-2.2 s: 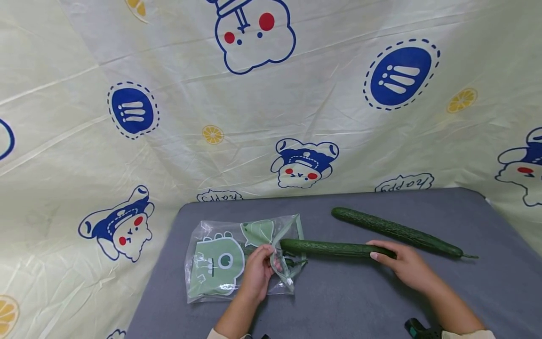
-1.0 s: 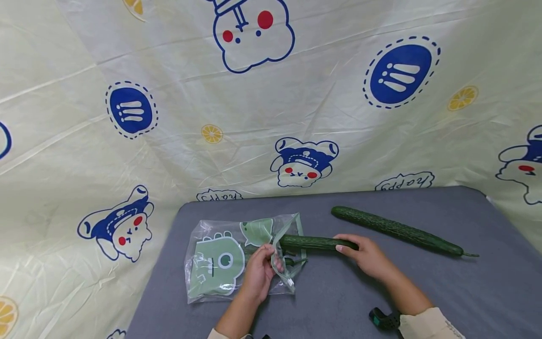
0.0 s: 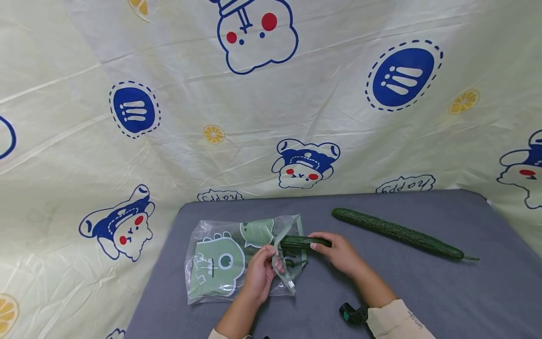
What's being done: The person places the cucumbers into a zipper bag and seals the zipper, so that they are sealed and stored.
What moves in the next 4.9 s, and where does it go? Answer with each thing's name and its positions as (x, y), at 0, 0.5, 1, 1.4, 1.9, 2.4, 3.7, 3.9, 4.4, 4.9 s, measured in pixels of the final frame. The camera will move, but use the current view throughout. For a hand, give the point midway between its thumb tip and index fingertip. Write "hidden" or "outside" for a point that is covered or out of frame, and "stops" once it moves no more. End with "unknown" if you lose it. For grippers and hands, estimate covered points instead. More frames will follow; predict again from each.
green cucumber: (276, 242) (276, 242) (277, 238) (272, 238) (268, 238) (269, 237) (258, 235) (255, 236) stops
right hand: (318, 239) (317, 240) (322, 239) (316, 238) (313, 236) (315, 235) (301, 235) (298, 237) stops

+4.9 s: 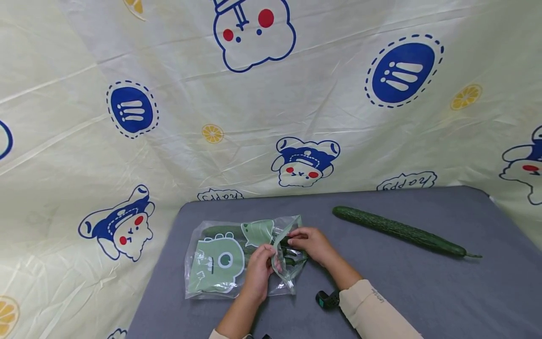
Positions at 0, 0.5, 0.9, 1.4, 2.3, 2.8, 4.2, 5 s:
green cucumber: (400, 230) (400, 230) (400, 230) (400, 230) (400, 230) (400, 230) (392, 229) (384, 237)
right hand: (297, 238) (298, 239) (314, 229) (347, 217) (395, 213) (415, 216) (428, 233) (419, 238)

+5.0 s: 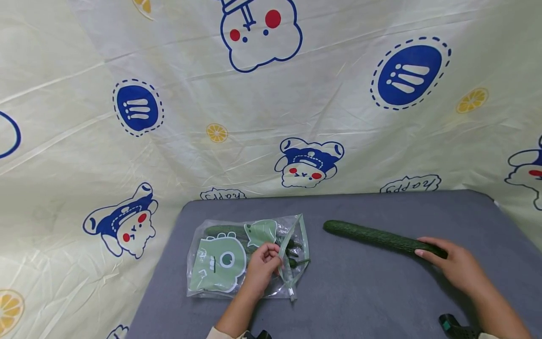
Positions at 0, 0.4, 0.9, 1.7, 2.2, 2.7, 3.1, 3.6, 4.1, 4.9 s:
green cucumber: (386, 239) (373, 243) (357, 246) (331, 246) (315, 244) (298, 243) (301, 244) (296, 243) (279, 242) (285, 244)
right hand: (422, 242) (410, 245) (393, 245) (371, 244) (355, 242) (339, 244) (341, 246) (336, 243) (319, 241) (329, 247)

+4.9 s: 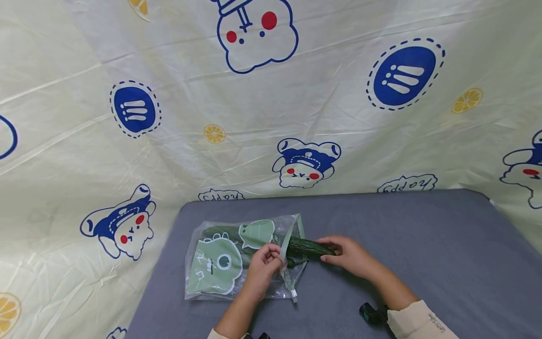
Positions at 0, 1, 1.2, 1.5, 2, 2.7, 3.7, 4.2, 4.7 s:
green cucumber: (283, 245) (265, 242) (264, 242) (264, 241) (260, 241) (255, 243) hidden hidden hidden
left hand: (292, 256) (295, 257) (295, 257) (294, 257) (294, 257) (295, 258) (290, 251) (285, 234) (281, 219)
right hand: (326, 247) (307, 240) (308, 241) (317, 244) (313, 241) (301, 239) (305, 233) (312, 228) (307, 236)

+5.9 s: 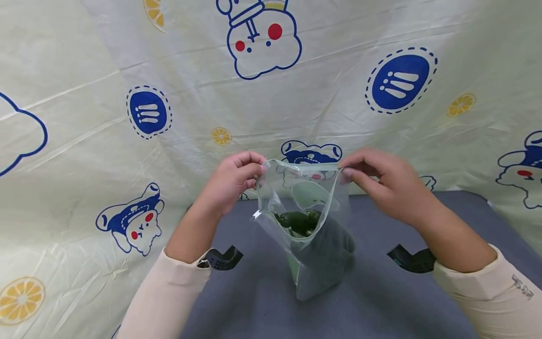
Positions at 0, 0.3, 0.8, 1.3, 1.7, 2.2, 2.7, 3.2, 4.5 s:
clear zipper bag with green cartoon print: (307, 229) (319, 231) (327, 227) (330, 217) (316, 204) (318, 202) (323, 203) (324, 203) (319, 204)
left hand: (276, 169) (289, 185) (283, 198) (269, 188) (272, 166) (290, 157) (307, 151) (308, 150) (301, 154)
right hand: (350, 173) (364, 171) (376, 168) (390, 159) (392, 152) (366, 151) (325, 147) (316, 149) (323, 157)

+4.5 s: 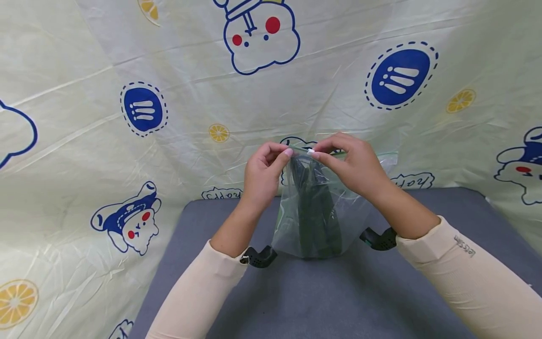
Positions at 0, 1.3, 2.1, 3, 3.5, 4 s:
clear zipper bag with green cartoon print: (318, 202) (316, 202) (315, 202) (311, 202) (311, 201) (306, 170)
left hand: (300, 152) (286, 152) (273, 154) (261, 155) (261, 154) (262, 140)
right hand: (322, 154) (329, 159) (346, 156) (378, 152) (375, 143) (366, 125)

